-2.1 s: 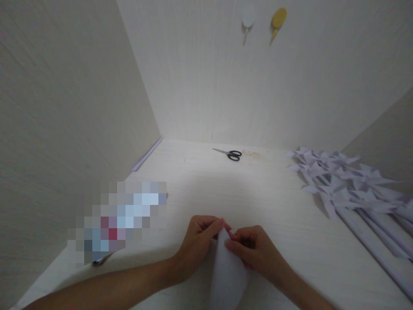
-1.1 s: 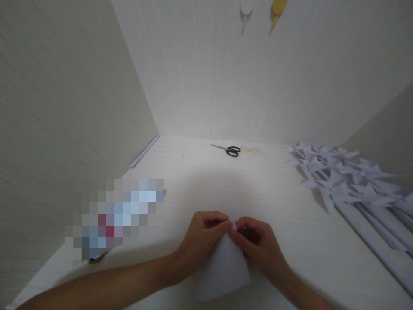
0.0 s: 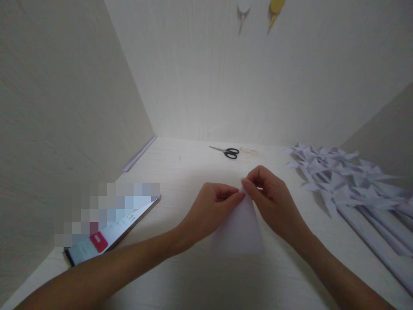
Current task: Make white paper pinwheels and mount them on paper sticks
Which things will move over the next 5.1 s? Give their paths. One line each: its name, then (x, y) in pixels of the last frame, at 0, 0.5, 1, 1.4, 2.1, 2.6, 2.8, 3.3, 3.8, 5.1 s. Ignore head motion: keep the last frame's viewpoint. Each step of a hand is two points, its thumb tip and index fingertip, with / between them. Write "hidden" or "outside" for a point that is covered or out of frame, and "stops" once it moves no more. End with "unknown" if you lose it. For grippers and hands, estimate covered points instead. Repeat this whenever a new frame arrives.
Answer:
white paper square: (240, 229) (247, 206) (236, 211) (233, 209) (233, 206) (231, 202) (230, 201) (231, 201) (232, 202) (232, 209)
left hand: (246, 194)/(252, 201) (233, 211)/(231, 190) (218, 205)/(214, 192) (212, 199)/(212, 191) (211, 199)/(207, 189) (207, 195)/(207, 189) (206, 196)/(207, 191) (207, 195)/(209, 188) (204, 193)/(210, 191) (206, 192)/(207, 189)
right hand: (244, 181)/(249, 189) (267, 180)/(271, 186) (266, 203)/(269, 206) (260, 207)/(261, 201) (261, 210)/(264, 208) (261, 212)/(263, 211) (262, 213)/(264, 215) (262, 212)/(265, 214) (263, 213)/(266, 215) (260, 211)/(264, 219)

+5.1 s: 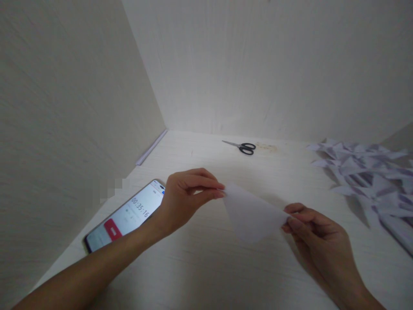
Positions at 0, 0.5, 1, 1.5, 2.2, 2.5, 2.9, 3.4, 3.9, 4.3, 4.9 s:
white paper square: (254, 214) (249, 214) (230, 224) (235, 222) (231, 224) (231, 230) (237, 229) (237, 230) (237, 232) (234, 231) (235, 236)
left hand: (225, 194)/(225, 190) (221, 190)/(217, 194) (211, 197)/(208, 202) (215, 199)/(211, 202) (215, 201)/(211, 204) (215, 203)/(211, 205) (213, 207)/(208, 210) (214, 209)/(209, 213) (213, 209)/(208, 214) (211, 209)/(208, 215) (208, 210)/(214, 212)
right hand: (286, 218)/(291, 228) (283, 216)/(288, 227) (278, 212)/(280, 221) (274, 231)/(263, 231) (271, 238)/(256, 232) (285, 246)/(261, 230) (277, 236)/(264, 229) (272, 235)/(258, 233) (289, 257)/(261, 235) (289, 258)/(262, 234) (284, 260)/(259, 236)

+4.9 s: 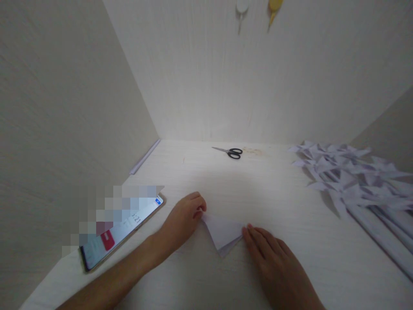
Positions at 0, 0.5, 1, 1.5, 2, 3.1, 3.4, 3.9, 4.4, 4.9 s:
left hand: (199, 212)/(204, 214) (205, 225)/(213, 219) (211, 238)/(224, 222) (217, 241)/(230, 224) (207, 240)/(218, 224) (199, 240)/(216, 225) (214, 240)/(229, 224) (215, 237)/(228, 218) (219, 231)/(224, 219) (220, 232)/(224, 219)
right hand: (266, 251)/(244, 232) (265, 253)/(244, 231) (260, 251)/(238, 234) (242, 247)/(225, 230) (254, 250)/(237, 242) (262, 248)/(241, 236) (247, 244)/(229, 230) (251, 244)/(232, 229) (243, 242)/(233, 222) (240, 243)/(233, 223)

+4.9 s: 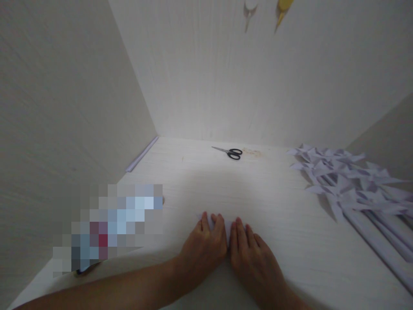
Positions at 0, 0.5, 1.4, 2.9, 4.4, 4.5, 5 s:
white paper square: (228, 232) (228, 231) (222, 231) (222, 234) (224, 229) (224, 230) (231, 245)
left hand: (219, 233)/(224, 221) (220, 233)/(223, 221) (216, 239)/(227, 222) (212, 238)/(225, 220) (210, 217)/(203, 227) (210, 218)/(205, 227) (222, 239)/(222, 229)
right hand: (240, 245)/(233, 225) (240, 246)/(233, 226) (235, 238)/(226, 219) (244, 247)/(223, 225) (240, 219)/(238, 225) (240, 219)/(238, 224) (242, 215)/(243, 218)

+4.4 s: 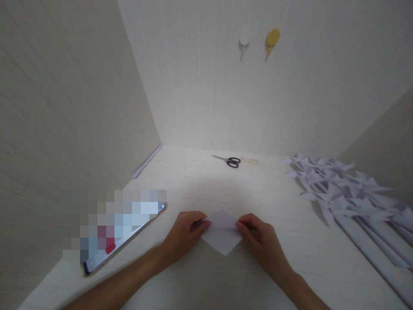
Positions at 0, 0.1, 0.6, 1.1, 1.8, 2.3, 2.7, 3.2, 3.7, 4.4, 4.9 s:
white paper square: (223, 232) (223, 233) (229, 248) (224, 242) (235, 251) (229, 255) (228, 259) (235, 245) (235, 251) (234, 255) (234, 257)
left hand: (210, 221)/(204, 231) (210, 222)/(205, 231) (221, 241)/(221, 232) (219, 235)/(218, 228) (228, 263)/(219, 210) (213, 258)/(225, 256) (210, 259)/(222, 260) (230, 259)/(228, 265) (230, 236)/(224, 238) (231, 238)/(226, 237) (232, 240)/(226, 238)
right hand: (238, 223)/(237, 229) (238, 223)/(236, 228) (239, 219)/(241, 222) (229, 230)/(234, 223) (231, 233)/(239, 229) (231, 234)/(236, 224) (229, 234)/(236, 226) (233, 227)/(235, 232) (234, 229)/(231, 237) (231, 233)/(230, 244) (231, 234)/(230, 247)

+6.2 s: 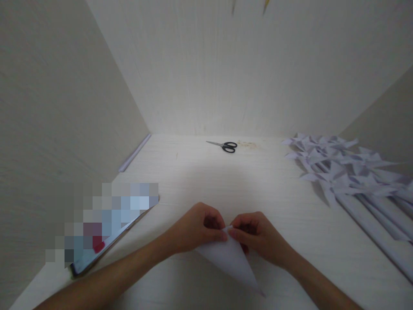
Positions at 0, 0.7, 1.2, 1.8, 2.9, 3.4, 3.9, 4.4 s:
white paper square: (231, 258) (231, 260) (228, 270) (228, 271) (229, 269) (232, 242) (235, 232) (231, 228)
left hand: (228, 238)/(223, 236) (229, 242)/(222, 239) (230, 255)/(225, 249) (230, 253)/(225, 249) (231, 253)/(225, 250) (228, 223)/(230, 218) (233, 256)/(242, 220) (224, 277)/(240, 239)
right hand: (228, 232)/(233, 242) (227, 234)/(232, 243) (235, 237)/(237, 247) (235, 236)/(238, 248) (238, 236)/(243, 252) (238, 219)/(239, 231) (245, 209)/(242, 215) (246, 213)/(241, 215)

